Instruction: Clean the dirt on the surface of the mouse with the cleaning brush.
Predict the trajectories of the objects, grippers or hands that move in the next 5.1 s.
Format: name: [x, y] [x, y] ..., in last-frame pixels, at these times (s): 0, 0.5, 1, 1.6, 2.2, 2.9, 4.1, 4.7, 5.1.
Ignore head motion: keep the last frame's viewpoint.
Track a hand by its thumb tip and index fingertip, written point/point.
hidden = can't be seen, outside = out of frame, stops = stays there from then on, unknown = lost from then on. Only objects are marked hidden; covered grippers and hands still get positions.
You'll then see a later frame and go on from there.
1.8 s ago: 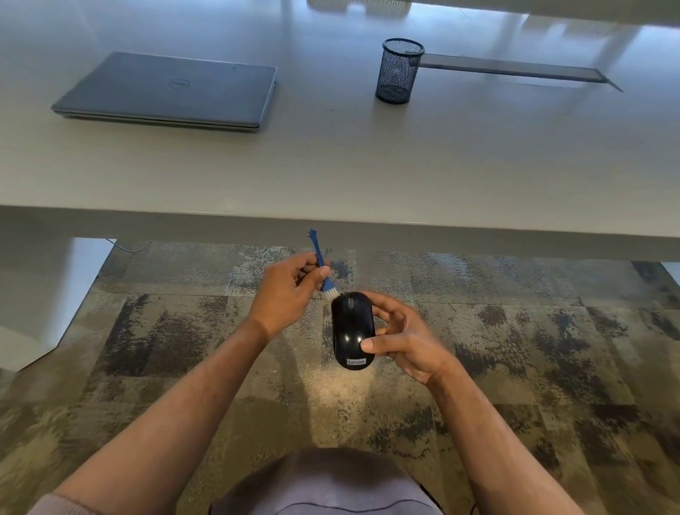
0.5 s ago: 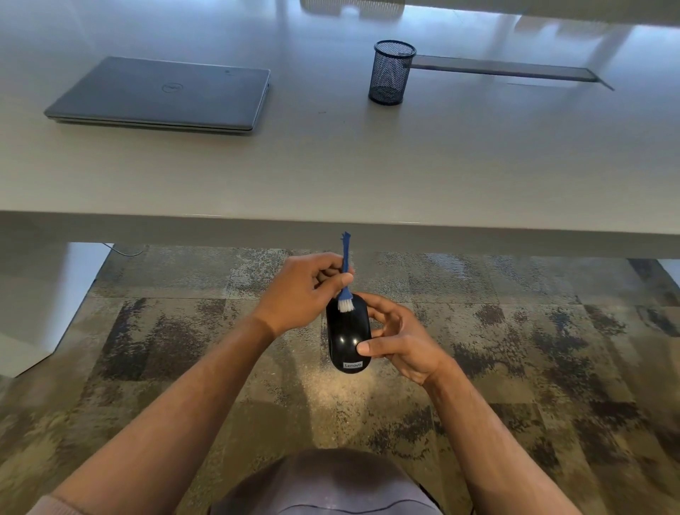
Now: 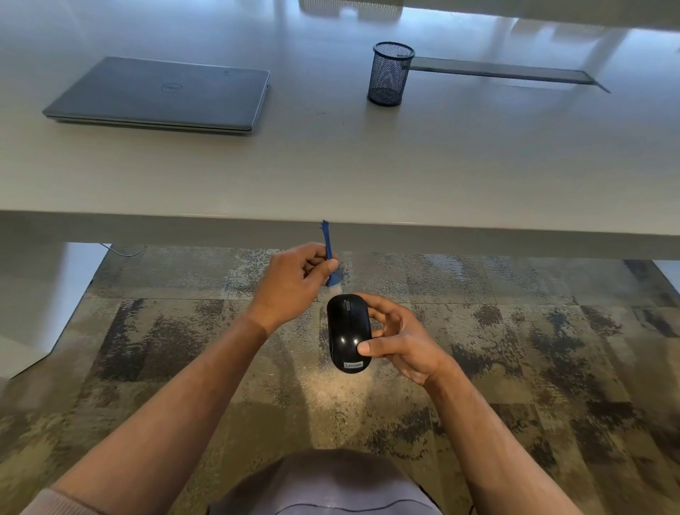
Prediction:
blue cleaning brush with white bristles: [329, 258] [333, 264] [338, 264] [370, 283] [371, 284] [346, 280] [334, 261] [347, 267] [345, 261]
left hand: [333, 261]/[337, 258] [336, 266]/[337, 262] [340, 265]/[342, 261] [371, 283]/[370, 283] [376, 286]/[376, 286] [349, 282]/[350, 283] [340, 264]/[340, 264] [350, 270]/[351, 268] [349, 265]/[352, 260]

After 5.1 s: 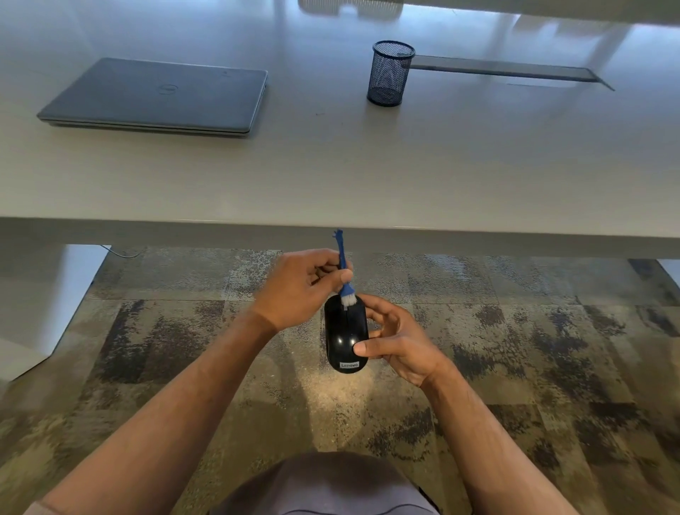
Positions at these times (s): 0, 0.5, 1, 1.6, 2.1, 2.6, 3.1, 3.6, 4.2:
black computer mouse: [346, 333] [348, 333] [345, 333] [346, 328] [355, 320] [359, 311] [362, 301] [359, 301] [355, 305]
blue cleaning brush with white bristles: [343, 268] [348, 277] [344, 267] [324, 266] [306, 253] [314, 283] [302, 299] [324, 323] [330, 323]
left hand: [348, 272]/[351, 266] [350, 280]/[353, 278] [348, 270]/[352, 266] [329, 268]/[332, 269] [310, 255]/[314, 254] [316, 286]/[321, 283] [307, 306]/[311, 301] [327, 328]/[333, 323] [332, 327]/[337, 320]
right hand: [354, 349]/[347, 300] [355, 349]/[348, 300] [353, 349]/[347, 299] [354, 346]/[347, 296] [363, 338]/[353, 289] [368, 330]/[359, 282] [372, 321]/[365, 274] [367, 323]/[363, 275] [360, 326]/[358, 278]

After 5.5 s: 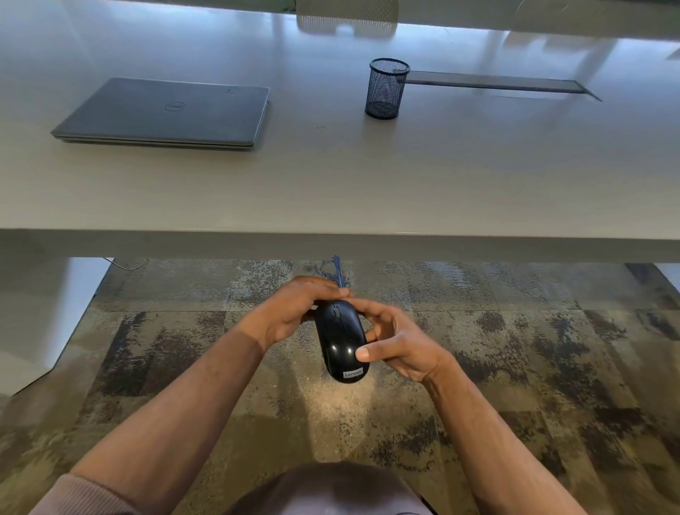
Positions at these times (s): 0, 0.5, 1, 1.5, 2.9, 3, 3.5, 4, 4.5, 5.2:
black computer mouse: [342, 341] [350, 319] [335, 315] [325, 314] [321, 311] [318, 307] [321, 305] [314, 296] [315, 291] [313, 285]
blue cleaning brush with white bristles: [340, 285] [363, 274] [375, 281] [389, 274] [388, 285] [385, 296] [380, 284] [371, 306] [372, 303] [363, 319]
left hand: [349, 291]/[348, 300] [346, 307]/[347, 313] [338, 310]/[339, 309] [330, 309]/[326, 309] [322, 306]/[323, 306] [319, 299]/[321, 304] [321, 295]/[325, 302] [313, 286]/[318, 293] [315, 281]/[318, 286] [314, 275]/[316, 281]
right hand: [354, 355]/[338, 303] [353, 340]/[351, 292] [370, 299]/[364, 289] [391, 290]/[390, 274] [377, 289]/[376, 290] [375, 302]/[374, 305] [368, 289]/[367, 284] [360, 314]/[355, 309] [360, 308]/[357, 302] [350, 326]/[346, 318]

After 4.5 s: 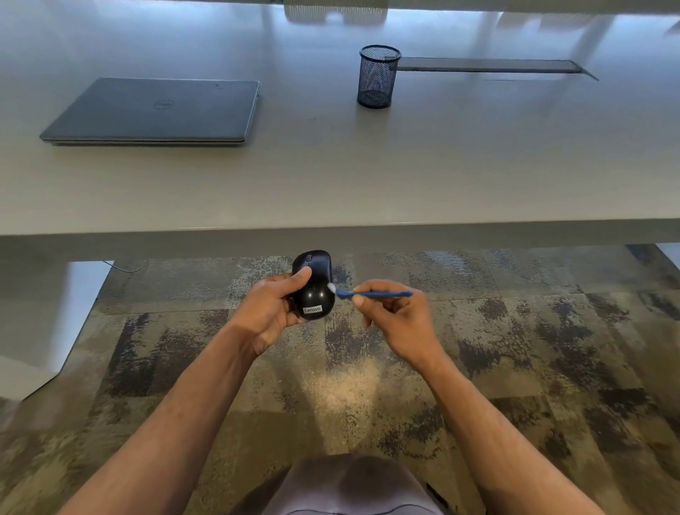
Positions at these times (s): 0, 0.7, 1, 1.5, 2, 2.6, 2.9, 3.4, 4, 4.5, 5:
black computer mouse: [312, 285] [311, 279] [314, 279] [315, 277] [321, 303] [320, 310] [318, 310] [315, 308] [314, 303] [323, 310] [325, 317]
blue cleaning brush with white bristles: [370, 294] [361, 311] [384, 283] [352, 314] [403, 264] [365, 251] [374, 261] [368, 271] [367, 279] [382, 253] [366, 255]
left hand: [312, 275]/[316, 280] [310, 269]/[313, 275] [314, 271]/[313, 276] [316, 268]/[314, 273] [319, 295]/[327, 295] [320, 304]/[329, 300] [314, 304]/[325, 301] [313, 301]/[322, 297] [311, 294]/[318, 290] [325, 302]/[329, 300] [323, 310]/[335, 303]
right hand: [358, 300]/[355, 294] [348, 319]/[344, 311] [371, 290]/[369, 283] [339, 315]/[335, 308] [393, 268]/[390, 269] [358, 255]/[355, 258] [368, 265]/[367, 268] [361, 276]/[358, 278] [361, 282]/[355, 284] [374, 254]/[369, 257] [361, 262]/[354, 258]

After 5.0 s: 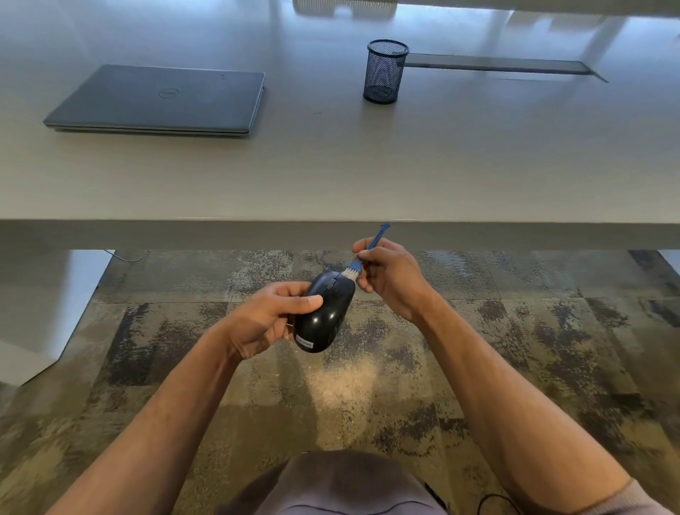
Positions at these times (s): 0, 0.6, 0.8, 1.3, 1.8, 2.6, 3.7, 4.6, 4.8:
black computer mouse: [324, 311] [324, 312] [323, 314] [314, 298] [309, 287] [312, 282] [311, 277] [296, 271] [297, 271]
blue cleaning brush with white bristles: [368, 251] [363, 253] [368, 261] [374, 254] [385, 262] [369, 272] [390, 257] [356, 274] [363, 262]
left hand: [322, 304]/[335, 298] [321, 305]/[331, 299] [320, 306]/[330, 301] [312, 290]/[321, 286] [307, 280]/[315, 277] [309, 274]/[317, 272] [306, 266]/[319, 265] [288, 260]/[303, 261] [291, 259]/[303, 261]
right hand: [362, 258]/[355, 253] [357, 259]/[349, 254] [364, 267]/[352, 262] [365, 258]/[361, 256] [371, 268]/[371, 261] [354, 277]/[353, 266] [375, 263]/[373, 254] [343, 281]/[341, 277] [350, 267]/[347, 262]

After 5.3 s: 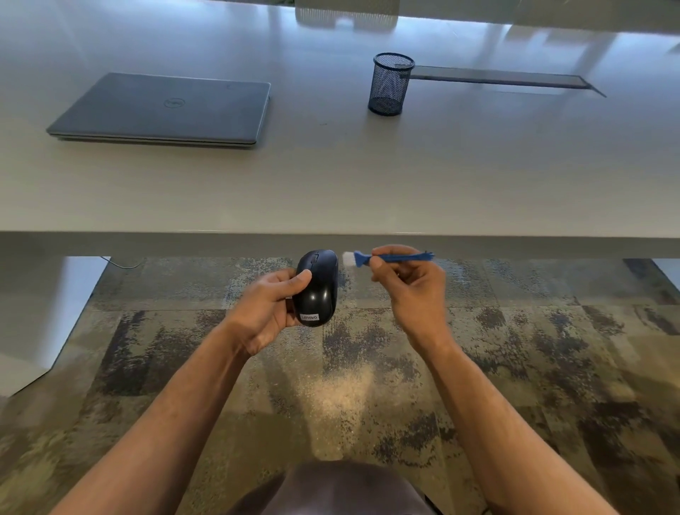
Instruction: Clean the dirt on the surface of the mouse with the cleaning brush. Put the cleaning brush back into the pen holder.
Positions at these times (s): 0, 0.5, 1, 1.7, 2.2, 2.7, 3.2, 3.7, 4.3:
black computer mouse: [316, 288] [316, 288] [319, 285] [310, 275] [302, 268] [298, 225] [329, 159] [341, 125] [338, 121]
blue cleaning brush with white bristles: [388, 258] [387, 264] [386, 269] [366, 315] [365, 296] [406, 207] [421, 140] [427, 98] [424, 71]
left hand: [309, 277]/[321, 277] [311, 278]/[322, 277] [313, 274]/[323, 275] [307, 265]/[312, 266] [299, 257]/[304, 258] [296, 213]/[300, 217] [334, 142]/[325, 153] [346, 112]/[338, 120] [346, 105]/[324, 116]
right hand: [373, 262]/[374, 255] [377, 268]/[375, 264] [378, 273]/[373, 270] [355, 318]/[353, 320] [353, 298]/[351, 297] [402, 202]/[388, 204] [416, 141]/[404, 143] [425, 96]/[419, 99] [421, 72]/[418, 73]

